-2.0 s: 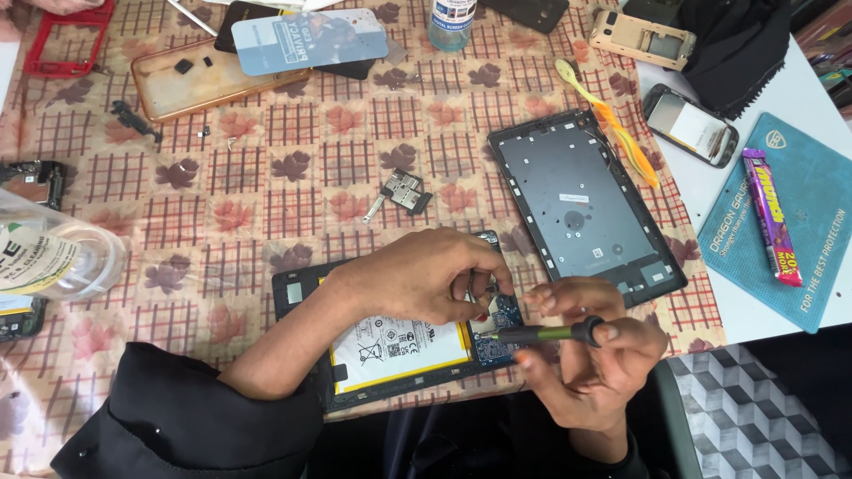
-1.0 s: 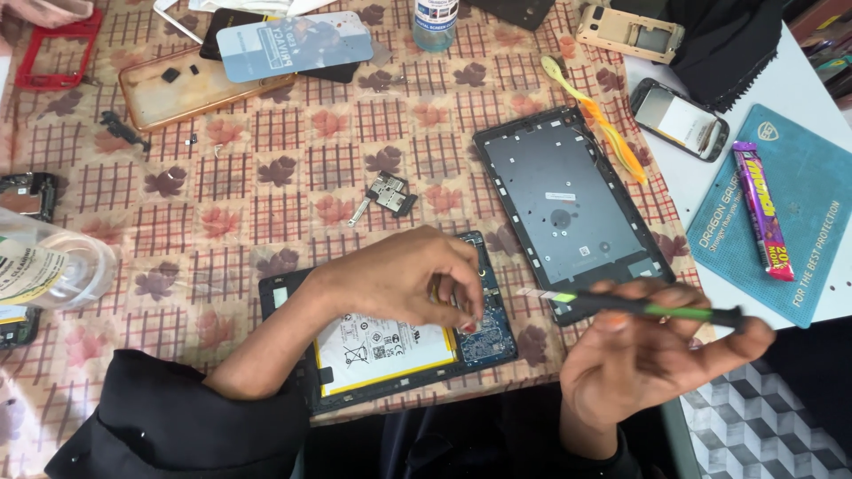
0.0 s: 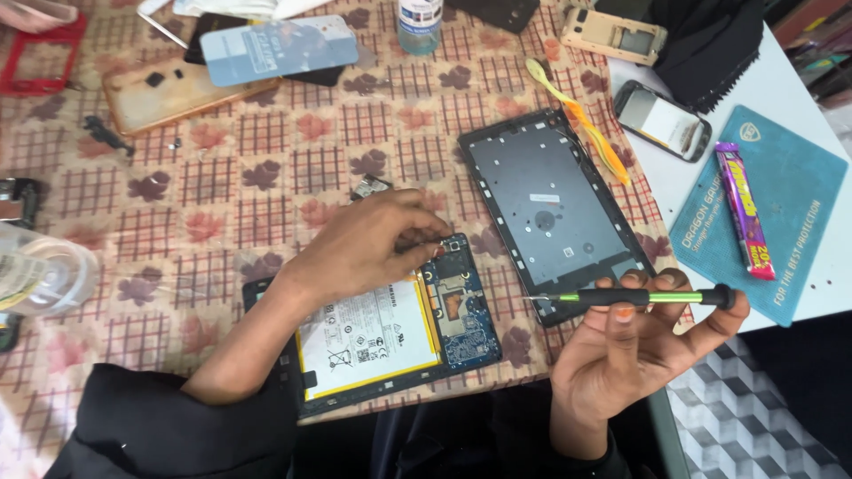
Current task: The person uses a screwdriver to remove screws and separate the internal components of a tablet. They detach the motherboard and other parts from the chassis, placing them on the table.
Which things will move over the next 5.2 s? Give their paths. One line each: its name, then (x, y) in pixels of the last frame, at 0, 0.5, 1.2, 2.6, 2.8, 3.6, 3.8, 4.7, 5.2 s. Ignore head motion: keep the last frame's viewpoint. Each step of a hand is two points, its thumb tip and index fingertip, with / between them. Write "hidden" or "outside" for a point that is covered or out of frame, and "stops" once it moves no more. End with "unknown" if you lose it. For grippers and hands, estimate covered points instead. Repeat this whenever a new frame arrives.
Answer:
black and green screwdriver: (631, 297) (769, 334) (545, 437) (559, 437) (564, 437) (583, 418) (574, 430) (567, 416) (563, 415)
left hand: (437, 255)/(441, 236) (444, 254)/(441, 242) (449, 292)/(458, 257) (435, 247)/(460, 236) (439, 247)/(460, 235) (431, 244)/(454, 233) (430, 241)/(453, 232) (427, 294)/(428, 286) (430, 283)/(430, 285)
right hand: (620, 309)/(733, 299) (767, 330)/outside (527, 431)/(555, 422) (533, 419)/(565, 425) (539, 417)/(575, 431) (548, 423)/(588, 429) (537, 434)/(578, 441) (541, 412)/(579, 418) (535, 408)/(573, 415)

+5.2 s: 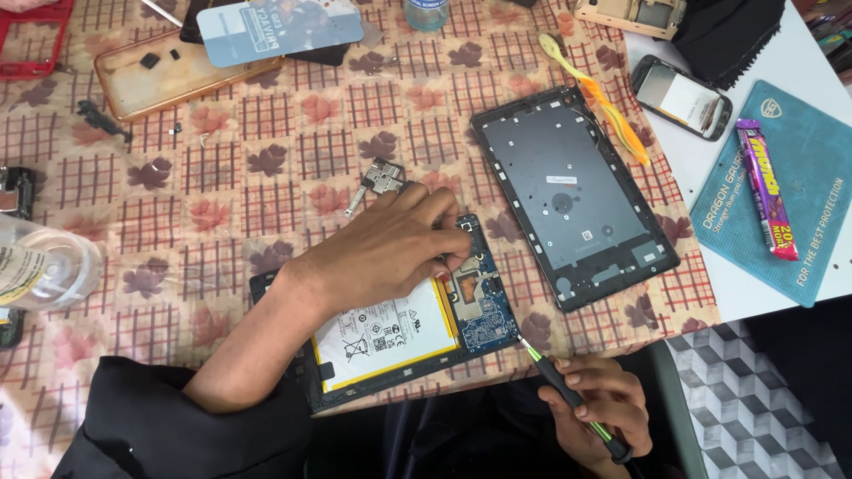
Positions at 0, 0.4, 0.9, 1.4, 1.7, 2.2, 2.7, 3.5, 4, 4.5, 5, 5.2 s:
black and green screwdriver: (574, 399) (573, 398) (572, 397) (573, 397) (574, 398) (575, 401) (582, 399) (582, 401) (589, 404) (598, 403) (590, 363) (587, 349)
blue tablet motherboard: (478, 287) (478, 287) (480, 289) (482, 288) (481, 287) (483, 289) (486, 287) (484, 286) (483, 285) (484, 305) (442, 186) (444, 199)
left hand: (439, 266)/(438, 268) (438, 295)/(443, 277) (447, 290)/(456, 283) (453, 281)/(449, 285) (450, 293)/(443, 285) (452, 273)/(434, 289) (450, 289)/(439, 287) (445, 277)/(441, 282) (445, 294)/(436, 280) (443, 315)/(504, 292) (430, 221)/(457, 160) (459, 248)/(451, 178)
right hand: (545, 392)/(585, 399) (544, 391)/(586, 397) (543, 391)/(583, 398) (542, 390)/(584, 397) (542, 391)/(584, 398) (546, 393)/(584, 399) (556, 391)/(594, 398) (557, 393)/(600, 400) (566, 395)/(611, 402) (584, 397)/(628, 403) (568, 355)/(612, 359) (559, 344)/(605, 335)

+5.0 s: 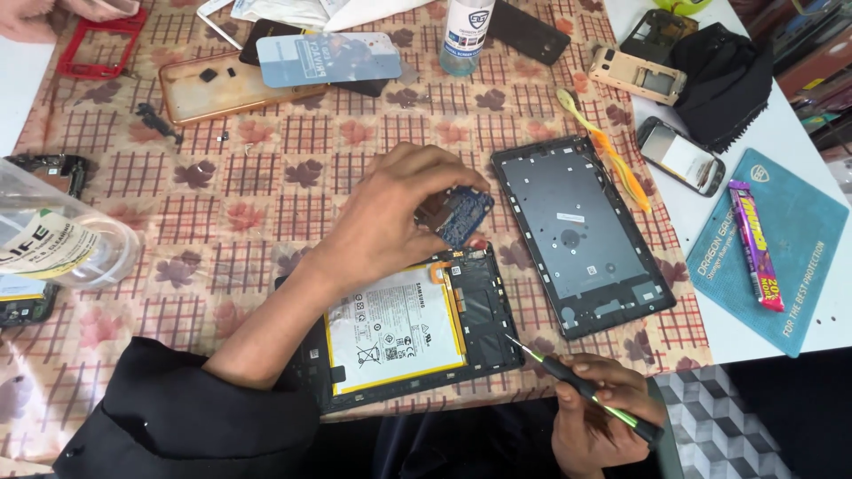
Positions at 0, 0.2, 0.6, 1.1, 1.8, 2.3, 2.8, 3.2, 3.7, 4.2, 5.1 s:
black and green screwdriver: (587, 389) (585, 374) (580, 372) (594, 377) (585, 388) (579, 391) (593, 409) (485, 463) (400, 444) (387, 399) (380, 397)
blue tablet motherboard: (455, 214) (455, 226) (421, 222) stops
left hand: (448, 242)/(479, 189) (471, 269)/(470, 205) (519, 300)/(506, 267) (503, 351)/(489, 312) (400, 374)/(380, 327) (307, 373)/(268, 316) (343, 417)/(278, 293) (366, 418)/(298, 319) (293, 429)/(301, 376) (302, 426)/(306, 376) (302, 419)/(306, 375)
right hand: (567, 379)/(608, 386) (559, 368)/(602, 362) (561, 366)/(596, 357) (576, 369)/(593, 355) (570, 378)/(587, 366) (565, 384)/(577, 365) (586, 407)/(602, 383) outside/(491, 449) (386, 460)/(389, 417) (372, 408)/(374, 385) (359, 408)/(365, 388)

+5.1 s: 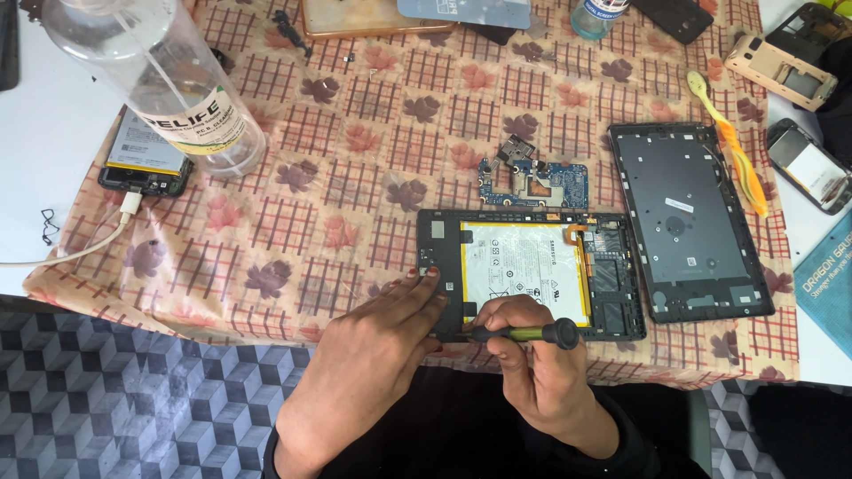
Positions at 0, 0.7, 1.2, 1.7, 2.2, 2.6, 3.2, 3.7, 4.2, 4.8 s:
black and green screwdriver: (513, 334) (483, 327) (505, 321) (502, 331) (528, 367) (639, 336) (648, 337) (645, 337) (521, 305) (491, 308)
left hand: (430, 340)/(438, 300) (433, 342)/(439, 305) (436, 348)/(444, 314) (441, 347)/(443, 334) (446, 348)/(444, 336) (445, 340)/(440, 325) (650, 206)/(685, 182) (649, 161)/(655, 153) (427, 257)/(435, 244) (426, 265)/(424, 253)
right hand: (490, 340)/(499, 322) (474, 347)/(488, 290) (485, 366)/(521, 315) (494, 348)/(532, 307) (523, 373)/(559, 366) (640, 346)/(727, 332) (645, 346)/(732, 345) (640, 347)/(727, 335) (508, 321)/(574, 283) (466, 328)/(531, 294)

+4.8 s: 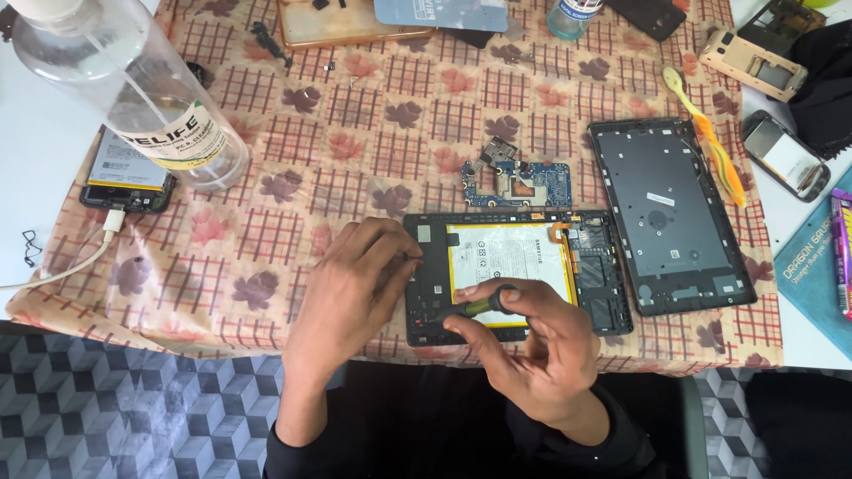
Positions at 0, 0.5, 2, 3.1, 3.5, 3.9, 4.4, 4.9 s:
black and green screwdriver: (475, 306) (474, 306) (460, 315) (473, 306) (500, 303) (508, 302) (528, 273) (518, 296)
left hand: (412, 267)/(410, 255) (411, 270)/(410, 256) (411, 340)/(415, 308) (416, 330)/(416, 313) (420, 333)/(421, 320) (421, 330)/(420, 316) (518, 292)/(517, 267) (698, 159)/(732, 136)
right hand: (453, 327)/(513, 290) (453, 327)/(510, 291) (455, 339)/(477, 303) (467, 332)/(506, 290) (505, 319)/(551, 287) (514, 318)/(569, 284) (523, 299)/(567, 238) (525, 295)/(573, 223)

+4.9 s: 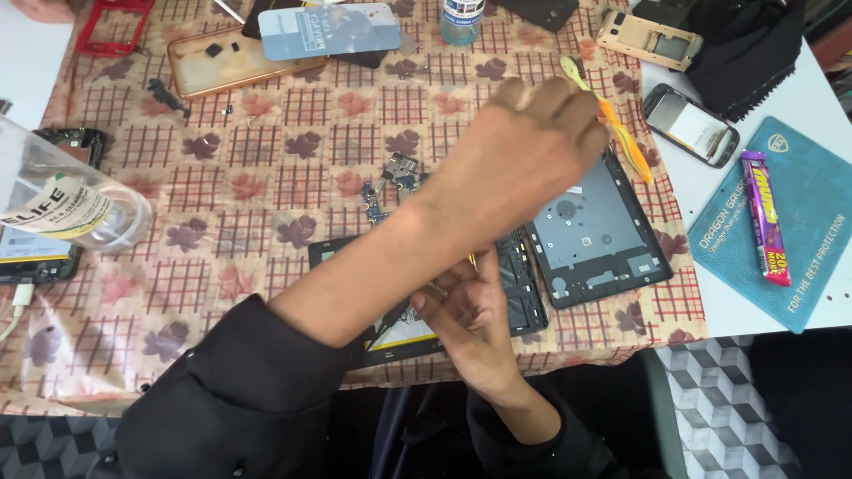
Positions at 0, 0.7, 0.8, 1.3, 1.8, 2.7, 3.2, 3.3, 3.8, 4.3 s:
black and green screwdriver: (410, 303) (400, 295) (400, 290) (344, 270) (340, 271) (329, 282) (333, 283) (332, 283) (339, 287) (352, 273)
left hand: (552, 147)/(575, 121) (320, 351)/(300, 283) (330, 377)/(312, 283) (331, 371)/(316, 291) (331, 370)/(315, 293) (301, 319)/(310, 293) (298, 321)/(313, 290) (301, 318)/(312, 297) (295, 318)/(314, 285) (306, 315)/(313, 294)
right hand: (416, 301)/(455, 225) (398, 304)/(435, 248) (392, 305)/(434, 253) (337, 287)/(356, 245) (333, 292)/(351, 251) (325, 316)/(336, 278) (325, 308)/(339, 274) (329, 313)/(342, 275) (342, 301)/(364, 274) (350, 287)/(381, 251)

